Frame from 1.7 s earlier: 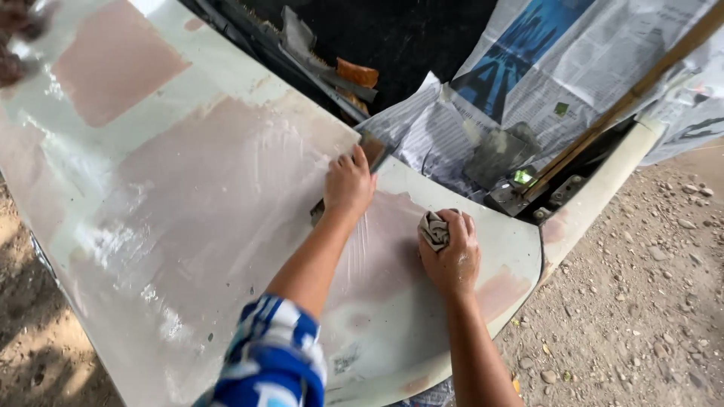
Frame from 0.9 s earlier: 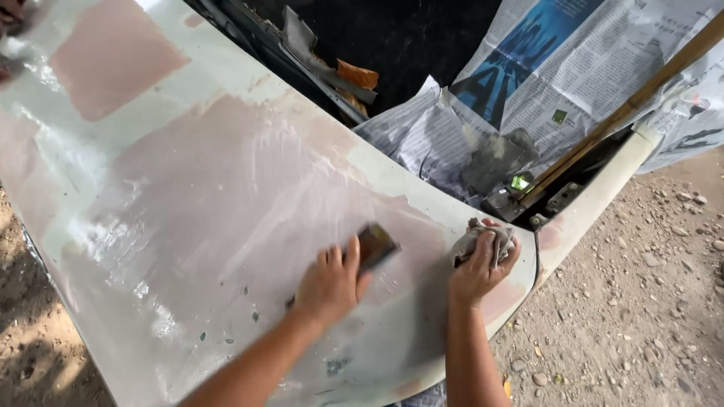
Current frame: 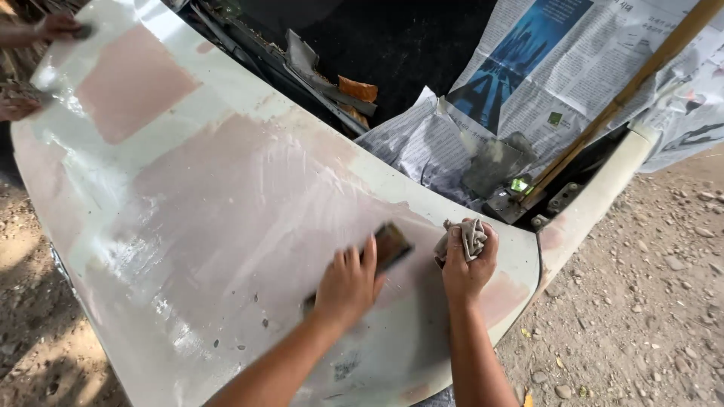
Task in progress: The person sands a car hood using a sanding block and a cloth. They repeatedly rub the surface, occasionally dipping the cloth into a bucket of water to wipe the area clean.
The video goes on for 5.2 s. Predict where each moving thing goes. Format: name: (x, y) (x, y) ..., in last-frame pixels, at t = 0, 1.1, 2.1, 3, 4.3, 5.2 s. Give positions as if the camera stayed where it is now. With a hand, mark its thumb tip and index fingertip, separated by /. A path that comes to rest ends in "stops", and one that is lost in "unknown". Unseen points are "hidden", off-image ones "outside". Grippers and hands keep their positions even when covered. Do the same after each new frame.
dark rectangular sanding block: (362, 267) (353, 296) (361, 292) (394, 231) (370, 307) (361, 321)
crumpled grey cloth: (464, 241) (473, 248) (502, 251) (507, 256) (514, 254) (518, 255)
left hand: (382, 277)/(368, 235) (371, 315)/(366, 269) (379, 314)/(382, 266) (412, 243)/(411, 202) (387, 329)/(391, 282) (377, 342)/(389, 300)
right hand: (457, 227)/(471, 222) (457, 247)/(475, 230) (491, 241)/(505, 230) (504, 252)/(511, 240) (520, 248)/(529, 233) (530, 248)/(548, 238)

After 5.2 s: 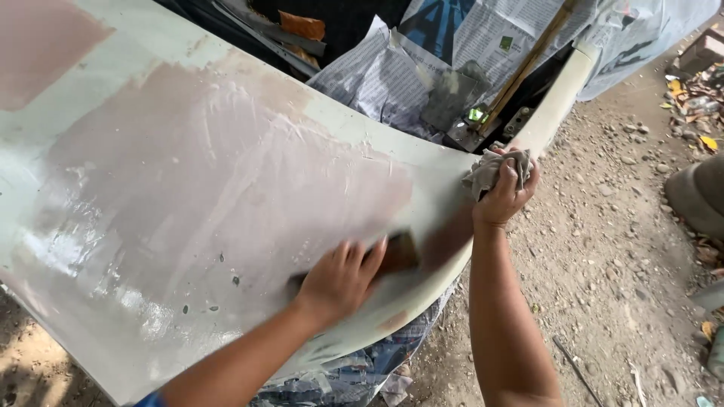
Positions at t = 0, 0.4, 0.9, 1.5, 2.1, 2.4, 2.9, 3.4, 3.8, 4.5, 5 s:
dark rectangular sanding block: (356, 266) (382, 198) (403, 193) (364, 265) (346, 273) (331, 167) (321, 202) (318, 208) stops
crumpled grey cloth: (499, 172) (498, 167) (504, 165) (507, 168) (486, 167) (469, 161) (457, 153) stops
left hand: (377, 283)/(380, 239) (406, 211)/(404, 165) (426, 203)/(425, 158) (388, 276)/(389, 230) (366, 285)/(362, 240) (356, 171)/(331, 136) (344, 204)/(318, 172) stops
right hand: (509, 162)/(525, 148) (511, 158)/(517, 146) (514, 158)/(522, 145) (515, 158)/(523, 146) (471, 157)/(488, 149) (455, 157)/(472, 148) (446, 150)/(461, 142) (442, 153)/(461, 139) stops

